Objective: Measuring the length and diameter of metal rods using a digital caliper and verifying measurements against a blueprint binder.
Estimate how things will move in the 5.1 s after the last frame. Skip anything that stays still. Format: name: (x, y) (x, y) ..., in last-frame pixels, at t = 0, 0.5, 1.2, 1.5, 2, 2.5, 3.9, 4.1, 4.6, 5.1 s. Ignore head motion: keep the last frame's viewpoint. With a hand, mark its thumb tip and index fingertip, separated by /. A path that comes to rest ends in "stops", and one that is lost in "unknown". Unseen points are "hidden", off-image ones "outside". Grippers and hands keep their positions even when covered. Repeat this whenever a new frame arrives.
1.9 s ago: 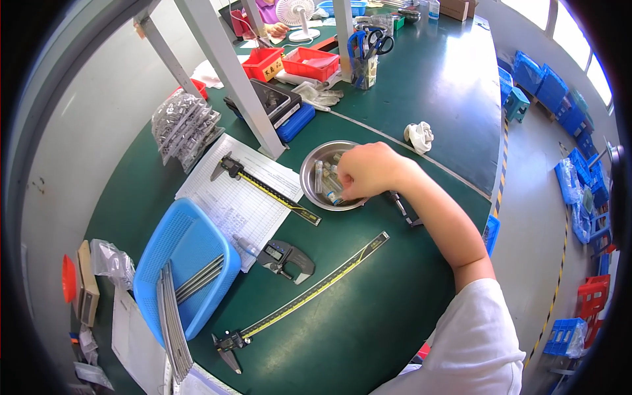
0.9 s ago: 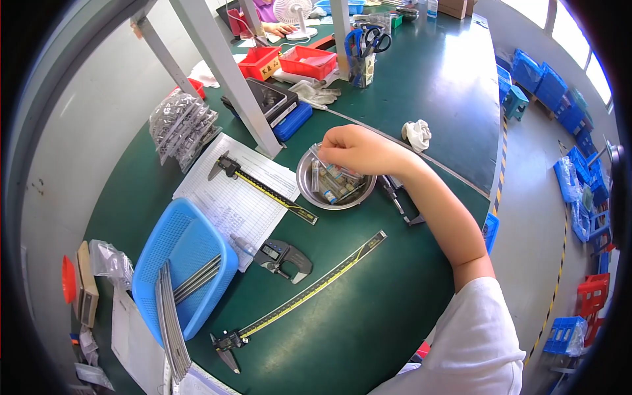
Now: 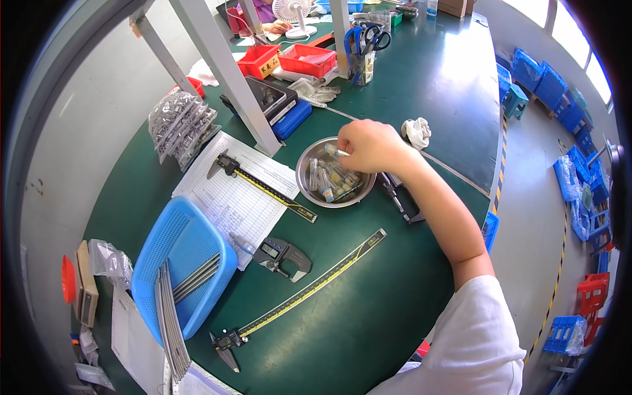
small clear plastic vial: (336, 152) (325, 161) (327, 171) (336, 153) outside outside hidden hidden hidden hidden
left hand: outside outside outside outside outside outside (240, 394)/(235, 391) stops
right hand: (348, 163)/(346, 153) (330, 172)/(332, 165) (335, 186)/(335, 172) (344, 166)/(344, 151) outside outside (237, 378)/(231, 379) (237, 381)/(233, 383) (242, 383)/(237, 382) (244, 377)/(240, 380)

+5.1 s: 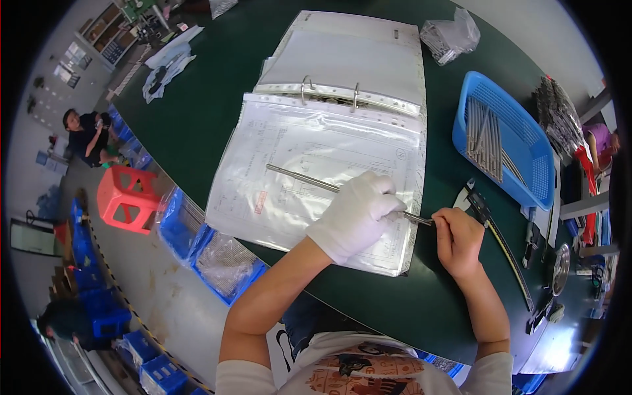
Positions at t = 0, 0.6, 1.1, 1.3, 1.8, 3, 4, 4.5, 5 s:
small clear plastic vial: hidden hidden hidden hidden hidden (396, 217) (390, 218) (382, 222) (494, 250)
single long metal rod: (351, 194) (351, 201) (347, 203) (348, 203) (345, 202) (335, 204) stops
left hand: (395, 214)/(398, 210) (383, 220)/(387, 215) (375, 224)/(383, 218) (377, 222)/(386, 217) (397, 223)/(401, 217) (397, 223)/(392, 216) (390, 229)/(391, 214) (387, 229)/(385, 217) (365, 214)/(366, 196)
right hand: (433, 220)/(435, 219) (431, 217)/(437, 216) (425, 220)/(427, 220) (420, 228)/(424, 226) (437, 226)/(437, 226) (405, 221)/(403, 214) (395, 226)/(399, 211) (388, 240)/(390, 215) (369, 218)/(379, 180)

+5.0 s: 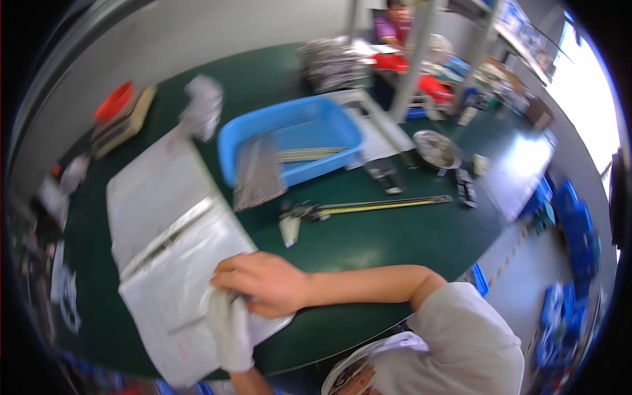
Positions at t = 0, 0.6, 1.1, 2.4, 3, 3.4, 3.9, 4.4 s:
small clear plastic vial: (358, 224) (433, 159) hidden hidden hidden hidden hidden hidden
single long metal rod: (202, 319) (256, 290) (236, 302) (202, 309) (254, 153) hidden hidden hidden
bundle of metal rods: (259, 171) (259, 171) (259, 171) (259, 171) (259, 171) (261, 165) (258, 158) (286, 159)
left hand: (242, 302)/(237, 289) (262, 301)/(249, 289) (251, 295)/(250, 292) (194, 369)/(189, 366) (231, 183)/(226, 174) (286, 172)/(246, 170) (256, 168)/(252, 165) (282, 167)/(288, 160)
right hand: (245, 303)/(217, 282) (422, 169)/(441, 147) (435, 170)/(438, 155) (369, 257)/(364, 253) (365, 270)/(359, 267) (364, 271)/(361, 267) (359, 275)/(357, 269) (357, 281)/(355, 271)

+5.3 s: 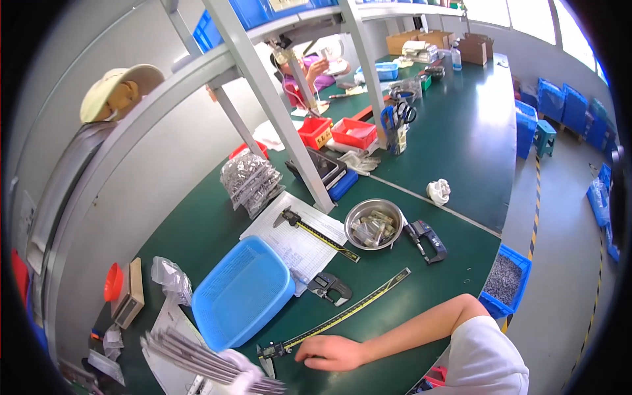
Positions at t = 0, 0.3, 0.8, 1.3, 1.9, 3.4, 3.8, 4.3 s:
bundle of metal rods: (212, 363) (254, 391) (268, 390) (260, 388) (269, 386) (253, 380) hidden hidden
left hand: (256, 373)/(238, 366) (291, 386)/(282, 386) (274, 393)/(258, 390) (238, 382)/(229, 377) (272, 375)/(262, 374) (258, 371)/(256, 373) outside outside
right hand: (313, 372)/(304, 366) (307, 358)/(294, 361) (307, 368)/(295, 370) (307, 373)/(296, 371) (311, 371)/(297, 365) (313, 368)/(310, 367) (314, 373)/(313, 372) (322, 375)/(319, 373)

